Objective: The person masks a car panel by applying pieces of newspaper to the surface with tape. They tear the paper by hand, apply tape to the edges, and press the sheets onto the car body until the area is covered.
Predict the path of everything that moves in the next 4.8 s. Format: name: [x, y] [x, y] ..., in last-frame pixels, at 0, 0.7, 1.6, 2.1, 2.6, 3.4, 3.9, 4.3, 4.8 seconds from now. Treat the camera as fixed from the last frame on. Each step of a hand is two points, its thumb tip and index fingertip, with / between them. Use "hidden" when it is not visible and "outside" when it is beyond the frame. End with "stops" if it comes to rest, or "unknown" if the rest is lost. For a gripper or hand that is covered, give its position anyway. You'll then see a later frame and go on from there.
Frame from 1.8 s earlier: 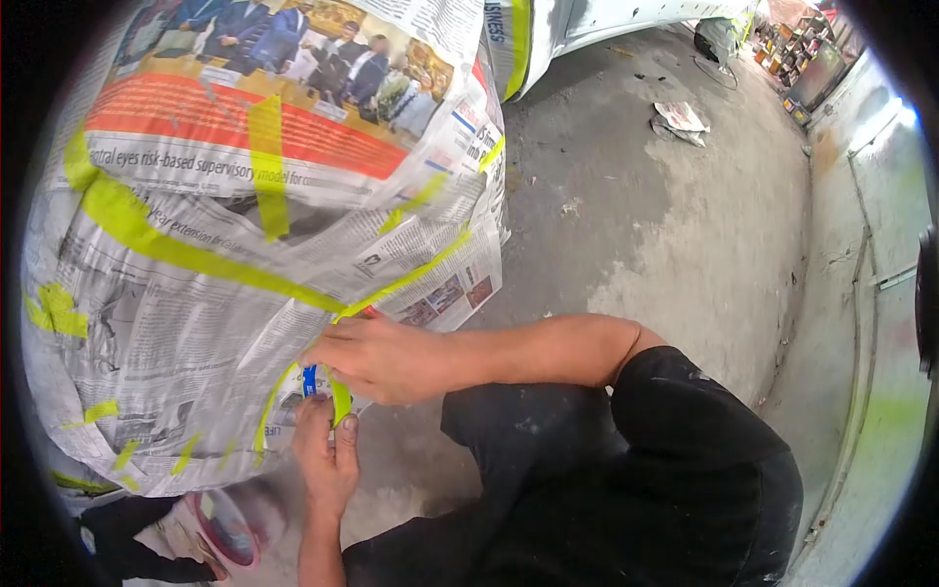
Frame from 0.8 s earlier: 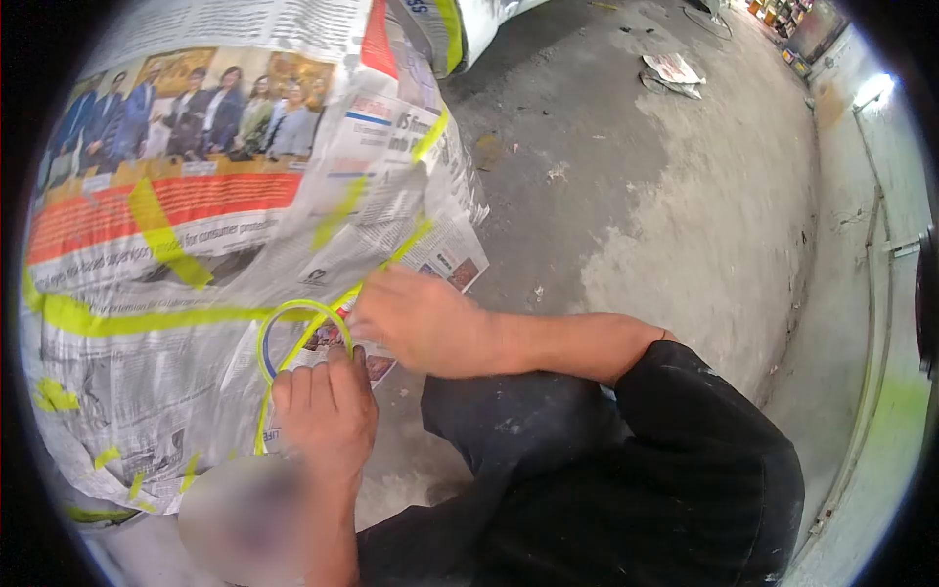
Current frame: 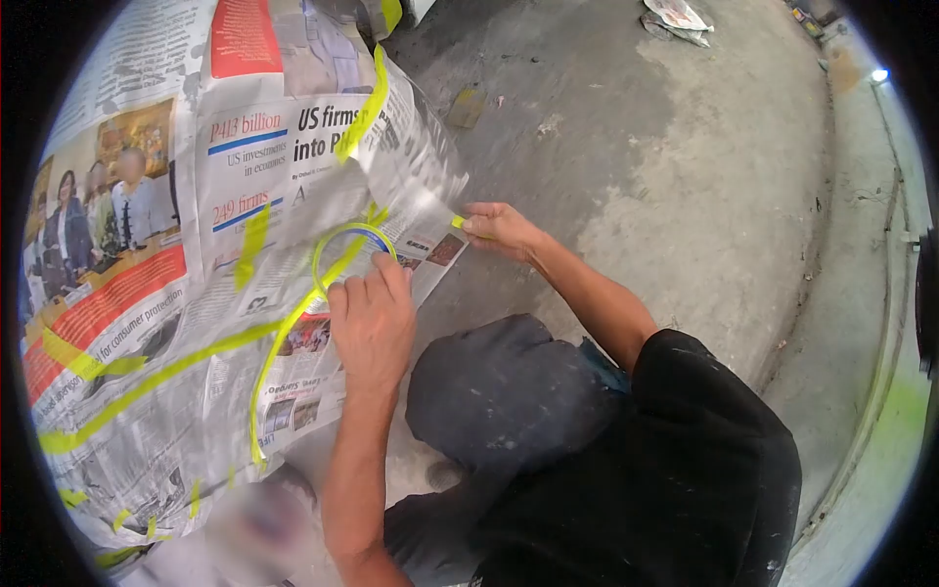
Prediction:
roll of yellow-green masking tape: [355, 261] [347, 258] [342, 252] [314, 399] [259, 472] [252, 471] [239, 487] [211, 502] [266, 504]
newspaper sheet with small colour photos: [323, 338] [317, 343] [339, 347] [319, 371] stops
left hand: [402, 275]/[378, 261] [370, 280]/[362, 250] [366, 277]/[355, 254] [343, 422]/[328, 408] [281, 479]/[267, 478] [271, 482]/[259, 479] [260, 495]/[243, 489] [223, 517]/[221, 509] [262, 528]/[255, 516]
right hand: [464, 220]/[460, 210] [428, 207]/[432, 210] [409, 198]/[403, 200] [403, 285]/[407, 284] [259, 461]/[252, 449] [250, 458]/[232, 453] [246, 483]/[233, 482] [248, 507]/[227, 491] [287, 493]/[282, 481]

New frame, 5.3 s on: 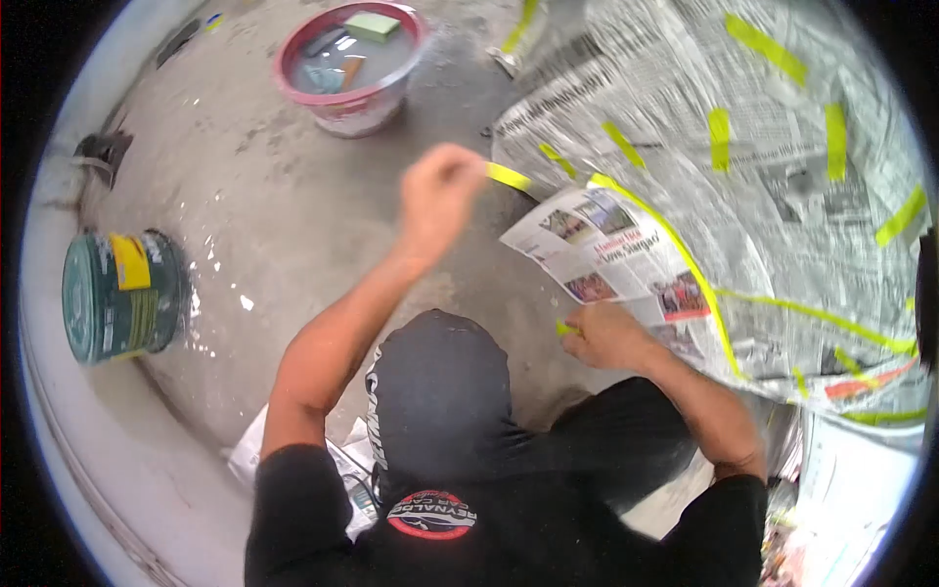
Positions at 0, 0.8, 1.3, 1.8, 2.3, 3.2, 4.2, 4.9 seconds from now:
roll of yellow-green masking tape: [566, 329] [600, 320] [607, 317] [619, 324] [631, 320] [759, 262] [809, 333] [788, 299]
newspaper sheet with small colour photos: [628, 267] [627, 266] [624, 272] [593, 266] stops
short strip of yellow-green tape: [508, 176] [533, 204] [538, 190] [538, 190] [557, 194] stops
left hand: [490, 186]/[488, 185] [534, 211]/[527, 203] [544, 194]/[528, 184] [538, 192]/[510, 180] [574, 214]/[555, 209] [711, 296]/[731, 265] [773, 357]/[787, 354] [759, 349]/[776, 338]
right hand: [566, 337]/[576, 329] [595, 340]/[600, 333] [600, 338]/[608, 332] [607, 348]/[609, 340] [617, 344]/[619, 331] [749, 299]/[744, 286] [799, 371]/[806, 361] [783, 352]/[811, 333]

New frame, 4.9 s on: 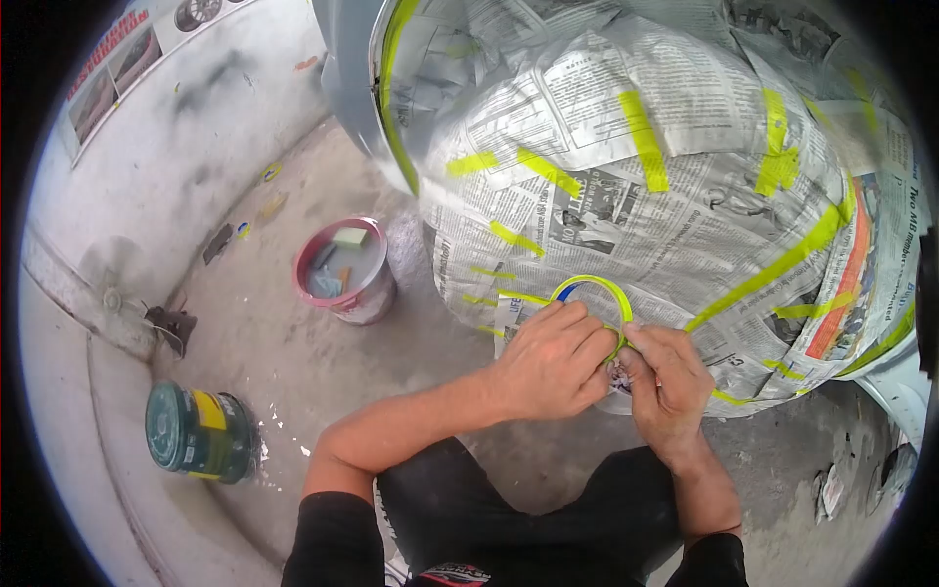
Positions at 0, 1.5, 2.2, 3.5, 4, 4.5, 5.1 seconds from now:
roll of yellow-green masking tape: [591, 314] [572, 351] [568, 356] [526, 355] [362, 283] [384, 297] [376, 271]
left hand: [598, 368]/[600, 351] [366, 154]/[387, 119] [380, 143]/[402, 113] [507, 413]/[520, 380] [393, 327]/[391, 303] [420, 339]/[407, 322] [364, 233]/[369, 232]
right hand: [631, 358]/[631, 325] [613, 358]/[611, 336] [602, 370]/[596, 341] [591, 343]/[583, 317] [621, 306]/[688, 235] [455, 289]/[457, 276] [385, 248]/[366, 234]

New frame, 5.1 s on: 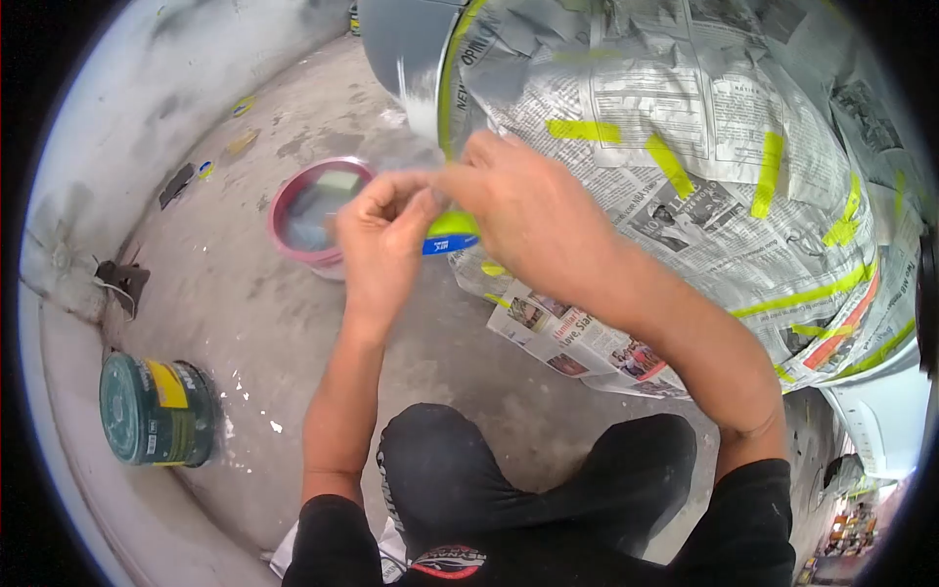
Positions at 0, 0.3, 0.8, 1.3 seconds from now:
roll of yellow-green masking tape: [448, 235] [472, 156] [470, 154] [473, 143]
left hand: [439, 183]/[441, 182] [444, 102]/[446, 108] [452, 85]/[450, 102] [450, 72]/[446, 89]
right hand: [477, 208]/[450, 186] [481, 96]/[473, 72] [480, 31]/[486, 36] [475, 31]/[485, 37]

